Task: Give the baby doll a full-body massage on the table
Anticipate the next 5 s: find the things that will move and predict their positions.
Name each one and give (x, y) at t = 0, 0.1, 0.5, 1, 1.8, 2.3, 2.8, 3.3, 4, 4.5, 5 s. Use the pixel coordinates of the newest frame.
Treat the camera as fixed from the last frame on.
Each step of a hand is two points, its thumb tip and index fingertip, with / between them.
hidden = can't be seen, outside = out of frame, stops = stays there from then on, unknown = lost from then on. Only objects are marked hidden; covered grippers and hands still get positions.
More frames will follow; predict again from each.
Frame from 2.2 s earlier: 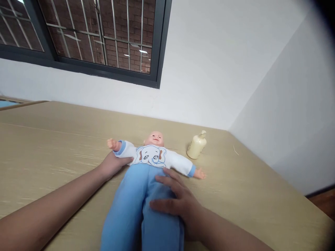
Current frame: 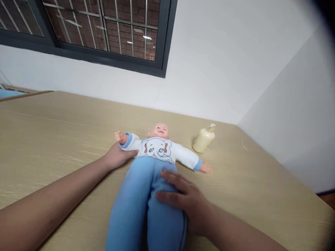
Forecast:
left hand: (140, 151)/(138, 145) (142, 151)/(140, 146) (142, 158)/(146, 150) (139, 152)/(136, 145) (141, 152)/(139, 147) (142, 158)/(145, 150) (139, 151)/(139, 143) (138, 150)/(138, 141) (139, 159)/(143, 154) (139, 150)/(137, 142) (138, 148)/(136, 141)
right hand: (167, 220)/(156, 199) (169, 207)/(163, 185) (174, 162)/(177, 154) (168, 203)/(163, 183) (169, 207)/(164, 194) (173, 165)/(173, 158) (168, 222)/(156, 212) (168, 216)/(158, 199) (173, 165)/(172, 160) (168, 219)/(156, 205) (168, 210)/(160, 187)

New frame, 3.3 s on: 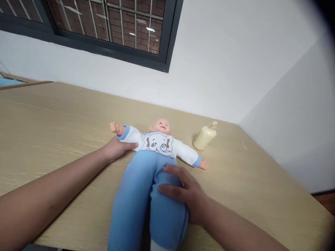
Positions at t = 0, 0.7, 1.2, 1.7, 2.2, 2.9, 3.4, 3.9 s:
left hand: (140, 144)/(139, 136) (140, 153)/(144, 149) (140, 144)/(138, 136) (140, 142)/(138, 135) (141, 152)/(147, 144) (139, 140)/(138, 136) (145, 147)/(140, 153) (150, 162)/(145, 140)
right hand: (167, 207)/(158, 191) (174, 160)/(173, 155) (167, 211)/(156, 197) (167, 202)/(160, 180) (168, 175)/(166, 164) (168, 212)/(153, 188) (174, 186)/(167, 173) (170, 164)/(169, 154)

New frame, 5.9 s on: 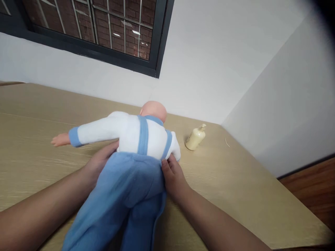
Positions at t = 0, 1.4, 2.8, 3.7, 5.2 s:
baby doll in blue overalls: (141, 160) (151, 159) (152, 161) (152, 165) (151, 170)
left hand: (128, 141)/(135, 144) (138, 156)/(139, 159) (148, 161)/(151, 161) (150, 162)/(149, 159) (148, 166)/(152, 148)
right hand: (162, 158)/(158, 152) (160, 167)/(158, 167) (157, 165)/(152, 162) (155, 165)/(156, 159) (155, 164)/(155, 148)

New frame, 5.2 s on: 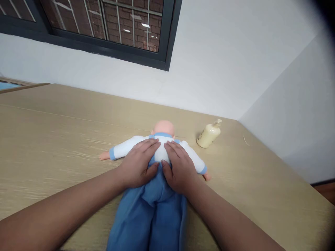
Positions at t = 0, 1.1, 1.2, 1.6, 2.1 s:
baby doll in blue overalls: (160, 167) (161, 165) (161, 166) (160, 165) (162, 155)
left hand: (157, 162)/(161, 144) (157, 158)/(157, 142) (153, 155)/(154, 143) (148, 152)/(137, 166) unknown
right hand: (164, 161)/(164, 145) (166, 159)/(169, 144) (170, 158)/(172, 145) (169, 161)/(180, 143) (173, 155)/(180, 140)

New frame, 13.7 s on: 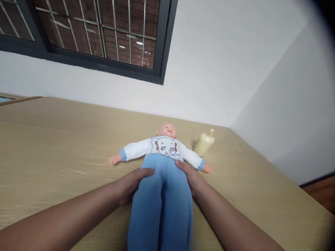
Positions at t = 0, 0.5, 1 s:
left hand: (155, 168)/(162, 175) (160, 173)/(163, 166) (158, 177)/(155, 180)
right hand: (176, 160)/(168, 156) (176, 162)/(169, 159) (180, 168)/(183, 173)

